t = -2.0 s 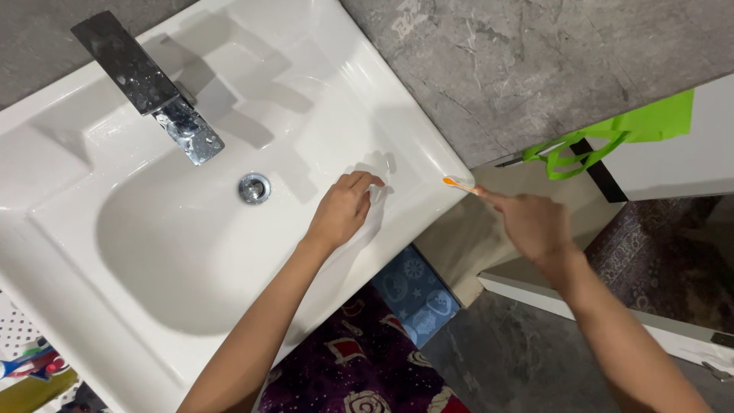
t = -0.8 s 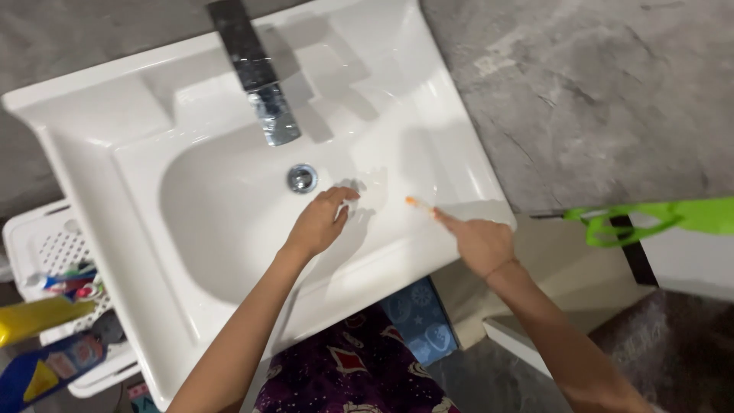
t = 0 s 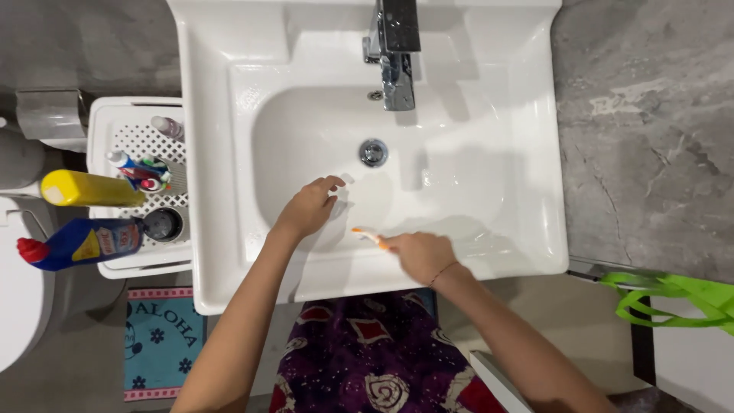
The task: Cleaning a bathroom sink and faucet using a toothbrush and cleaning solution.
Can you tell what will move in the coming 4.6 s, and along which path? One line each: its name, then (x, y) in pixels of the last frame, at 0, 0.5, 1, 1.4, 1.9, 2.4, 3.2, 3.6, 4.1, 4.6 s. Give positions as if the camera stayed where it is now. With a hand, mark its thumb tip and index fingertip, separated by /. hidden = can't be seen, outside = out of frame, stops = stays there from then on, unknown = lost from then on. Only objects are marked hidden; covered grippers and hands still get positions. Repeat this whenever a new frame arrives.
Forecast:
orange and white toothbrush: (374, 239) (432, 231) (363, 278) (340, 304) (502, 271) (456, 264) (373, 229) (360, 158) (305, 174) (309, 174)
left hand: (333, 196)/(340, 184) (299, 204)/(312, 193) (281, 218)/(296, 206) (282, 248)/(293, 235) (281, 245)/(292, 231) (306, 233)/(317, 220) (301, 217)/(311, 202) (287, 213)/(298, 194) (245, 184)/(250, 161) (234, 188)/(234, 169)
right hand: (405, 239)/(399, 240) (435, 247)/(431, 243) (393, 313)/(380, 282) (390, 348)/(357, 304) (512, 304)/(509, 299) (470, 300)/(463, 275) (390, 233)/(391, 234) (376, 183)/(365, 176) (328, 186)/(309, 167) (324, 187)/(328, 180)

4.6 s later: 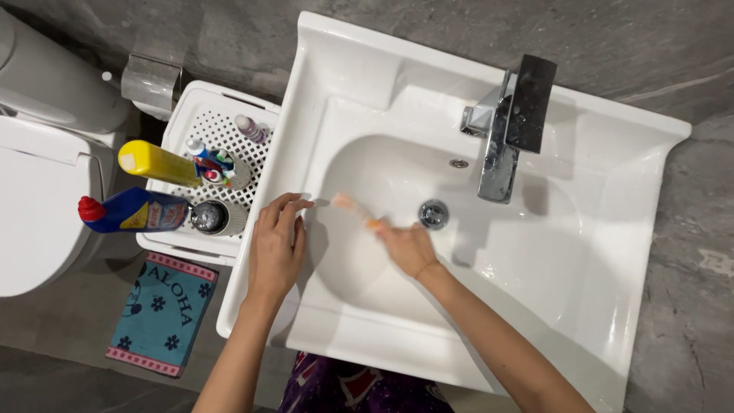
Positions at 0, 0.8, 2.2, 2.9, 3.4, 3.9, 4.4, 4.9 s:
orange and white toothbrush: (364, 216) (386, 165) (436, 160) (494, 159) (496, 166) (501, 158) (499, 174) (496, 168)
left hand: (299, 222)/(306, 204) (306, 215)/(315, 198) (329, 195)/(338, 177) (383, 195)/(396, 181) (375, 189)/(386, 178) (375, 175)/(388, 162) (366, 184)/(382, 161) (367, 180)/(382, 160)
right hand: (373, 234)/(380, 228) (407, 179)/(416, 180) (458, 177)/(465, 168) (560, 172)/(562, 178) (558, 178)/(563, 187) (540, 160)/(554, 171) (553, 172)/(557, 176) (532, 173)/(537, 176)

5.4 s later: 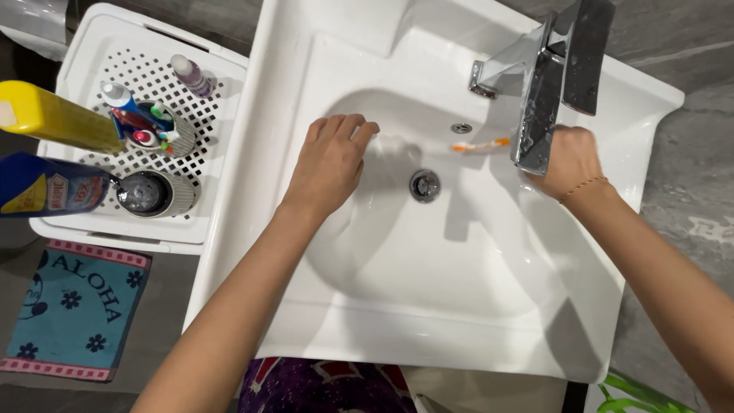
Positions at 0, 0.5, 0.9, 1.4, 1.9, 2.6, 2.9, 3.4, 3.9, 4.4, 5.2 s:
orange and white toothbrush: (486, 146) (480, 137) (482, 139) (484, 137) (495, 133) (478, 131) (497, 146) (500, 135) (550, 157) (483, 157) (522, 173)
left hand: (350, 155)/(372, 130) (350, 154)/(371, 129) (353, 154)/(373, 130) (353, 154)/(372, 134) (358, 152)/(375, 133) (364, 149)/(381, 134) (366, 148)/(381, 134) (369, 152)/(387, 135) (371, 158)/(389, 140) (381, 184)/(397, 167) (401, 218)/(416, 202)
right hand: (527, 145)/(529, 150) (522, 137)/(510, 134) (517, 144)/(515, 138) (526, 148)/(538, 158) (545, 143)/(552, 145) (517, 141)/(514, 134) (526, 152)/(551, 162) (561, 140)/(567, 137) (564, 163)/(576, 163) (533, 170)/(535, 163) (551, 174)/(556, 172)

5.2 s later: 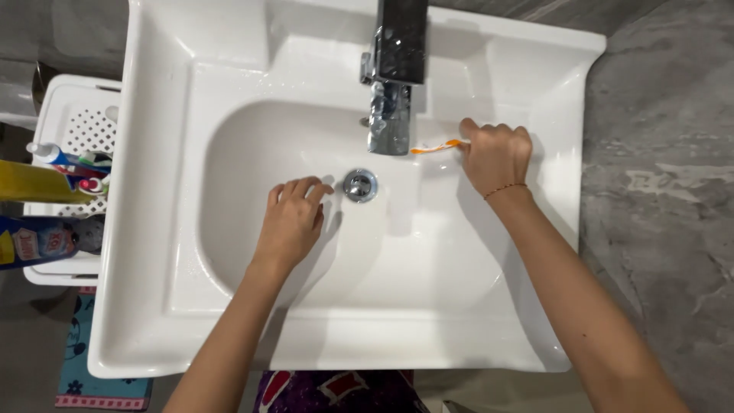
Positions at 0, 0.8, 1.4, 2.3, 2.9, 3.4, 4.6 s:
orange and white toothbrush: (443, 147) (499, 144) (534, 154) (534, 226) (450, 266) (470, 192) (343, 293)
left hand: (317, 210)/(329, 192) (369, 220)/(379, 199) (379, 213)/(392, 194) (370, 213)/(385, 199) (339, 225)/(352, 208) (317, 229)/(329, 213) (290, 231)/(302, 217)
right hand: (471, 142)/(475, 138) (524, 140)/(534, 133) (562, 161)/(567, 161) (563, 252)/(553, 240) (487, 264)/(480, 257) (494, 211)/(491, 207) (372, 317)/(371, 319)

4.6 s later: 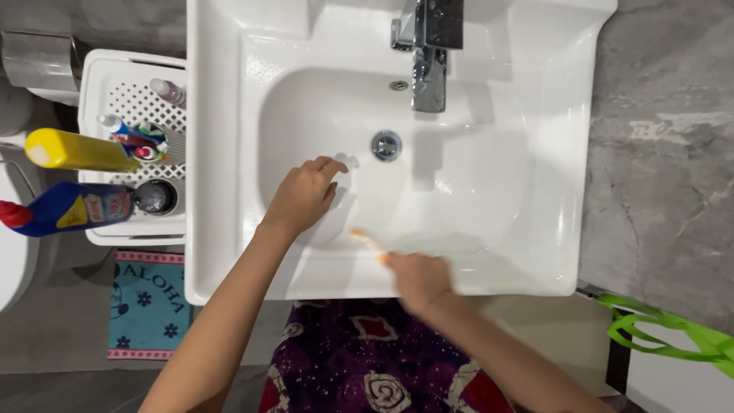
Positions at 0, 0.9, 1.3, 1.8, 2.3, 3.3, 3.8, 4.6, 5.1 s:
orange and white toothbrush: (374, 245) (414, 224) (396, 221) (339, 260) (328, 253) (312, 252) (434, 249) (424, 276) (441, 306)
left hand: (331, 187)/(340, 175) (275, 209)/(290, 196) (239, 208)/(255, 191) (225, 219)/(241, 204) (208, 219)/(222, 207) (233, 221)/(247, 211) (279, 234)/(294, 223) (291, 242)/(307, 231) (308, 238)/(325, 229)
right hand: (402, 263)/(400, 267) (413, 243)/(403, 243) (390, 234)/(394, 236) (363, 280)/(365, 275) (352, 261)/(364, 257) (340, 260)/(344, 250) (471, 259)/(464, 253) (450, 291)/(450, 279) (472, 334)/(470, 319)

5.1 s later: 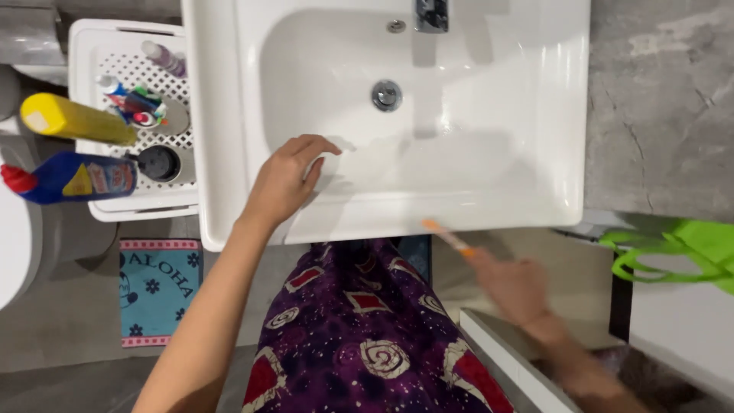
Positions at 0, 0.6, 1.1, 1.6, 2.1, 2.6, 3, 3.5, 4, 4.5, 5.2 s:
orange and white toothbrush: (453, 240) (492, 236) (542, 216) (544, 225) (513, 220) (585, 203) (559, 193) (489, 199) (495, 176) (398, 180) (359, 170)
left hand: (318, 163)/(334, 153) (404, 187)/(420, 184) (451, 171)/(470, 167) (463, 167)/(481, 166) (480, 170)/(502, 170) (492, 167)/(513, 168) (490, 162)/(512, 161) (464, 143)/(483, 136) (402, 150)/(415, 140) (350, 151)/(360, 139) (292, 123)/(308, 109)
right hand: (486, 263)/(482, 250) (502, 259)/(508, 273) (531, 250)/(538, 253) (549, 247)/(559, 258) (546, 254)/(545, 252) (586, 231)/(588, 238) (561, 219)/(565, 224) (504, 221)/(505, 222) (504, 187)/(498, 189) (415, 190)/(419, 198) (372, 179)/(386, 183)

